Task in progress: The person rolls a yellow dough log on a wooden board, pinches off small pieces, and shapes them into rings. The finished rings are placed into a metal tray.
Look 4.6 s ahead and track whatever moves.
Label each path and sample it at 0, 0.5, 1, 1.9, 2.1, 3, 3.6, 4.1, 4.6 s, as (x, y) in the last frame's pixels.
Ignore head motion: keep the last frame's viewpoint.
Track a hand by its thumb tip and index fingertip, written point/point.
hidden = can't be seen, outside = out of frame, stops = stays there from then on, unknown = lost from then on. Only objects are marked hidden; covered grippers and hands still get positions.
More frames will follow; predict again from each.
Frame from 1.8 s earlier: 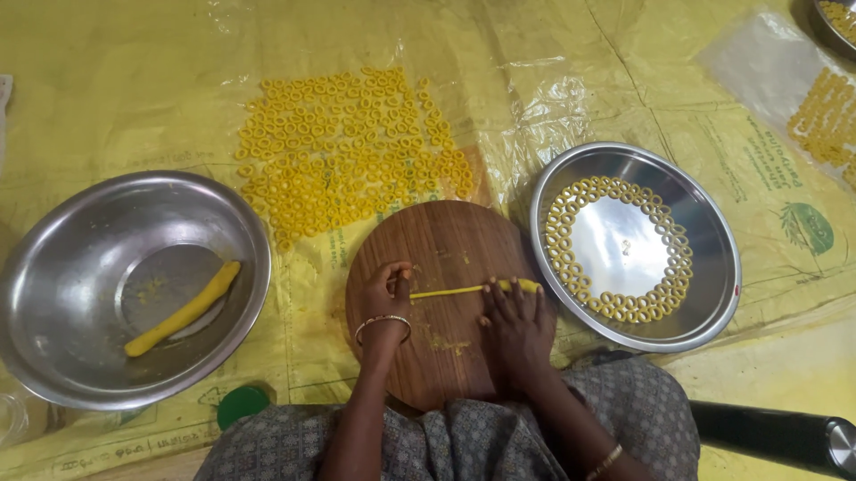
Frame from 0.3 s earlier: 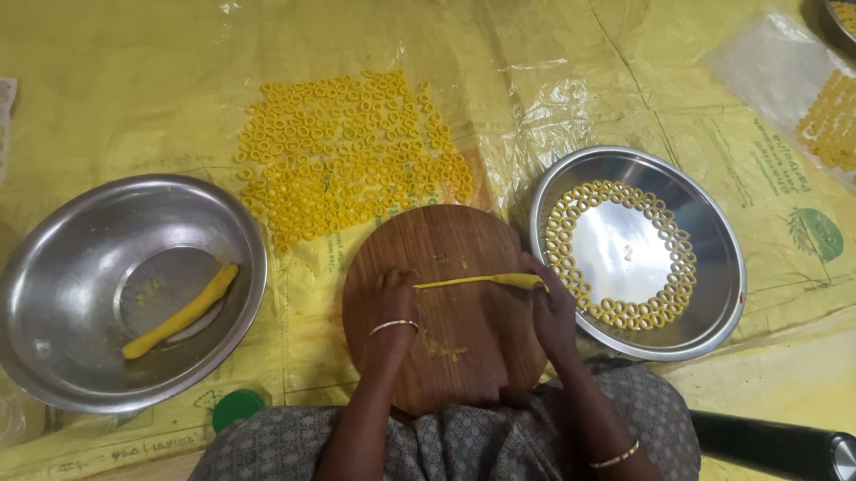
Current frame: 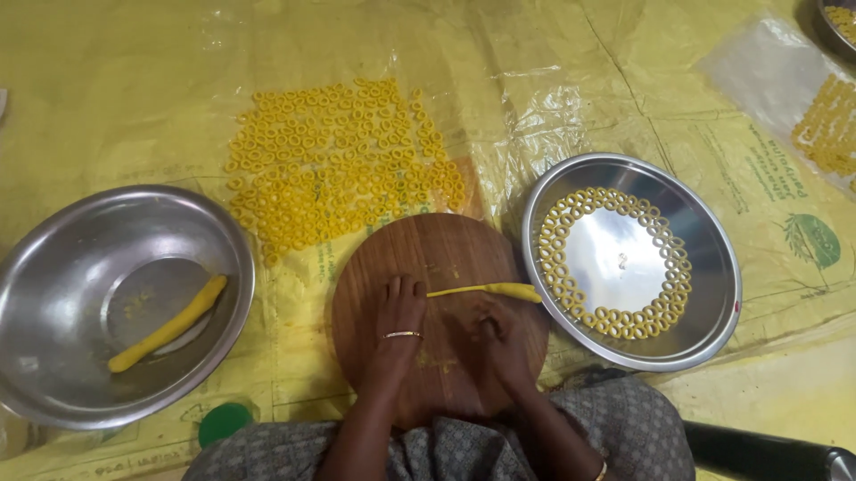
small yellow dough ring: hidden hidden hidden (439, 308) (439, 309) (432, 303) (422, 295) (435, 302) (438, 305)
left hand: (411, 312)/(417, 290) (433, 299)/(428, 297) (434, 294)/(431, 297) (434, 298)/(435, 300) (439, 300)/(436, 299) (435, 304)/(428, 300) (421, 285)/(423, 283) (428, 289)/(434, 292) (435, 296)/(435, 295)
right hand: (484, 325)/(475, 307) (444, 320)/(441, 320) (454, 308)/(445, 304) (449, 304)/(443, 301) (448, 306)/(444, 300) (452, 313)/(442, 299) (443, 315)/(438, 305) (445, 300)/(438, 295) (447, 299)/(443, 296)

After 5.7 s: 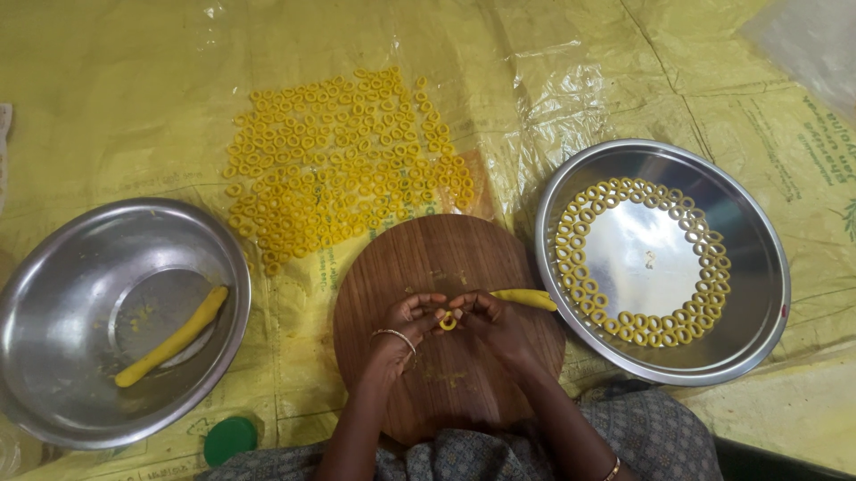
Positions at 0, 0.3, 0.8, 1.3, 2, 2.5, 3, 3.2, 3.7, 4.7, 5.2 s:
tapered yellow dough log: (522, 297) (522, 297) (522, 297) (522, 297) (522, 297) (522, 297) (522, 297) (522, 297) (522, 297) (522, 297) (501, 302)
small yellow dough ring: (448, 322) (447, 321) (447, 312) (451, 320) (456, 329) (457, 333) (464, 329) (463, 328) (453, 321) (443, 323) (390, 330)
left hand: (444, 309)/(443, 299) (444, 309)/(442, 301) (435, 297)/(437, 293) (439, 318)/(445, 302) (450, 331)/(448, 313) (450, 330)/(447, 308) (449, 329)/(453, 308) (450, 326)/(453, 309) (444, 321)/(441, 304) (438, 324)/(435, 307) (385, 331)/(382, 324)
right hand: (459, 313)/(452, 307) (457, 312)/(449, 309) (464, 313)/(455, 309) (474, 327)/(461, 325) (476, 336)/(466, 327) (476, 337)/(467, 329) (481, 328)/(470, 323) (482, 331)/(472, 324) (488, 330)/(465, 326) (476, 328)/(469, 318) (498, 319)/(490, 303)

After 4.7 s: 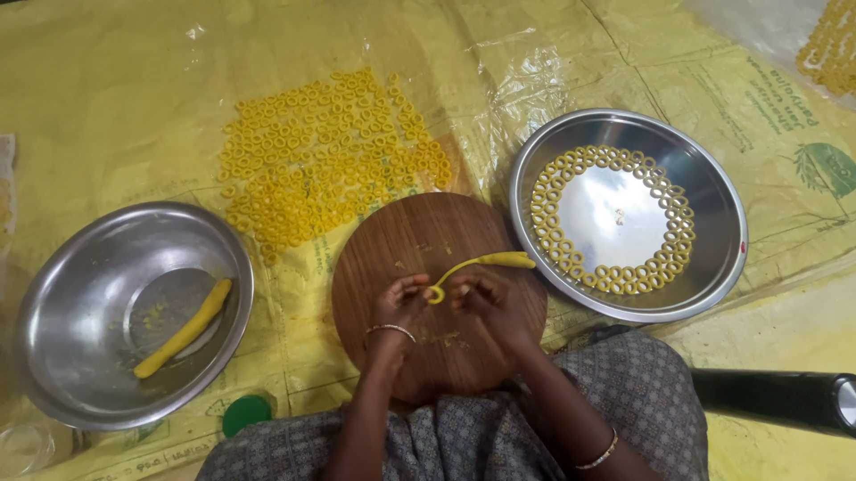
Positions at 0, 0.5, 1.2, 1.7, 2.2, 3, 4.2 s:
small yellow dough ring: (435, 294) (385, 304) stops
left hand: (429, 293)/(425, 280) (381, 305)/(377, 299) (450, 283)/(447, 279) (459, 272)/(459, 283) (467, 277)/(470, 275) (472, 276)/(473, 274) (466, 277)/(464, 268)
right hand: (463, 291)/(456, 284) (483, 282)/(475, 268) (474, 299)/(470, 290) (470, 297)/(468, 291) (490, 287)/(484, 280) (484, 287)/(478, 279) (473, 288)/(467, 267)

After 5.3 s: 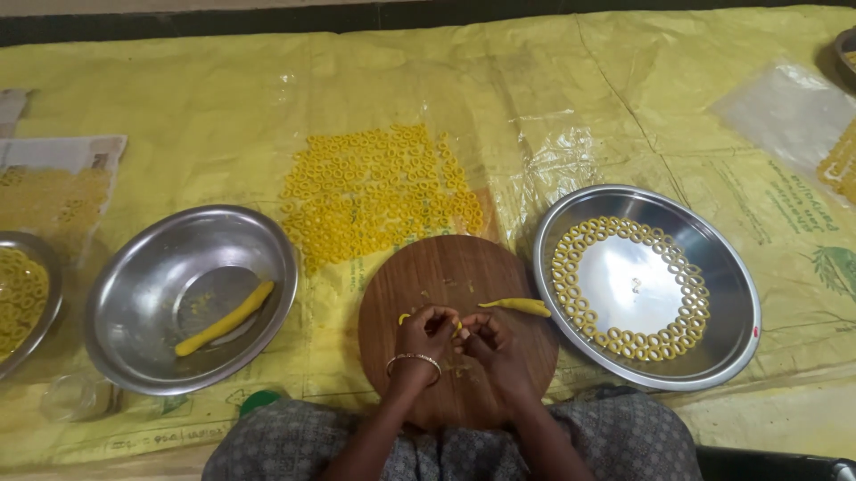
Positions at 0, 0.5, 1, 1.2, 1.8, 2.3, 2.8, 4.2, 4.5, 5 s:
right hand: (466, 334)/(463, 325) (475, 335)/(468, 327) (483, 329)/(471, 326) (482, 330)/(473, 323) (473, 322)/(465, 322) (480, 320)/(473, 319) (471, 322)/(465, 319) (472, 328)/(464, 322) (473, 326)/(464, 321) (480, 322)/(472, 315)

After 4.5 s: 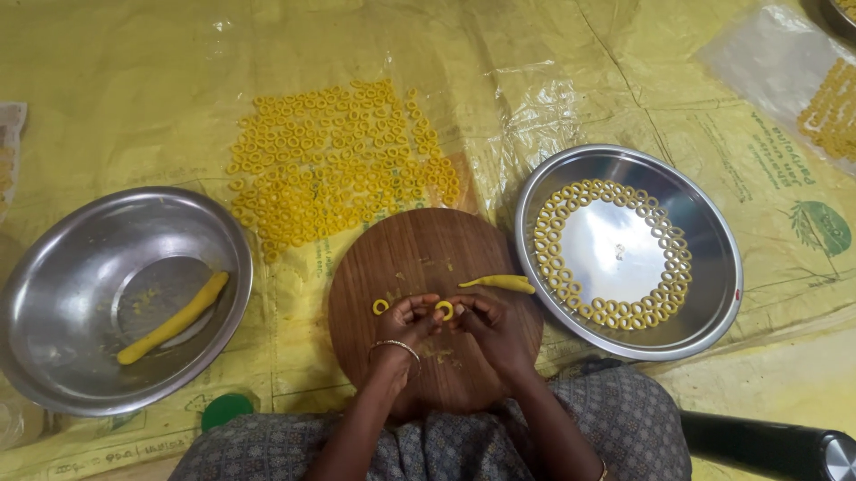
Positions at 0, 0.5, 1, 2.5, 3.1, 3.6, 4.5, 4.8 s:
small yellow dough ring: (444, 310) (448, 307) (436, 302) (596, 275) (574, 278) (574, 278) hidden hidden
left hand: (442, 313)/(437, 298) (441, 308)/(442, 298) (430, 303)/(426, 294) (452, 315)/(445, 297) (450, 317)/(444, 300) (447, 314)/(441, 296) (378, 309)/(376, 305) (388, 310)/(385, 305)
right hand: (458, 309)/(449, 304) (466, 305)/(457, 297) (575, 327)/(573, 315) (587, 269)/(588, 270) (580, 276)/(577, 275) (582, 278)/(578, 276) (496, 297)/(483, 286) (478, 305)/(469, 291)

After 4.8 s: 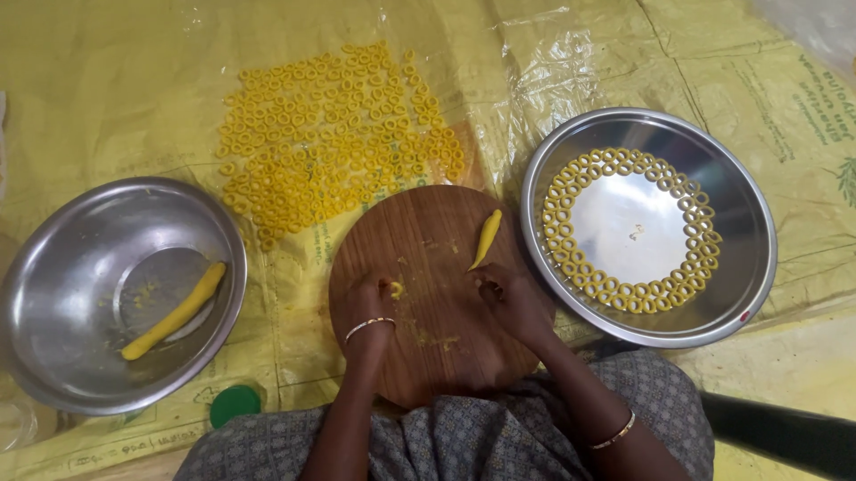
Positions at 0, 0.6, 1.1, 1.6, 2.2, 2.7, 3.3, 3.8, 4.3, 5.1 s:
tapered yellow dough log: (487, 238) (487, 238) (487, 238) (487, 238) (487, 238) (487, 238) (487, 238) (439, 274) (441, 299) (439, 295)
small yellow dough ring: (395, 289) (455, 279) (590, 240) (586, 240) (586, 238) (573, 234) stops
round steel tray with dough rings: (649, 227) (649, 227) (649, 227) (649, 227) (649, 227) (649, 227) (642, 252) (632, 263) stops
left hand: (388, 294)/(385, 288) (442, 288)/(430, 265) (434, 296)/(428, 279) (441, 293)/(434, 279) (437, 295)/(430, 280) (433, 288)/(428, 278) (420, 280)/(417, 270) (385, 275)/(382, 265) (354, 289)/(354, 276) (373, 280)/(375, 270)
right hand: (482, 288)/(472, 273) (468, 280)/(469, 270) (598, 238)/(593, 241) (592, 237)/(594, 237) (594, 237)/(594, 237) (585, 316)/(602, 303) (532, 285)/(543, 283) (470, 280)/(448, 261) (412, 345)/(412, 305) (413, 328)/(412, 287)

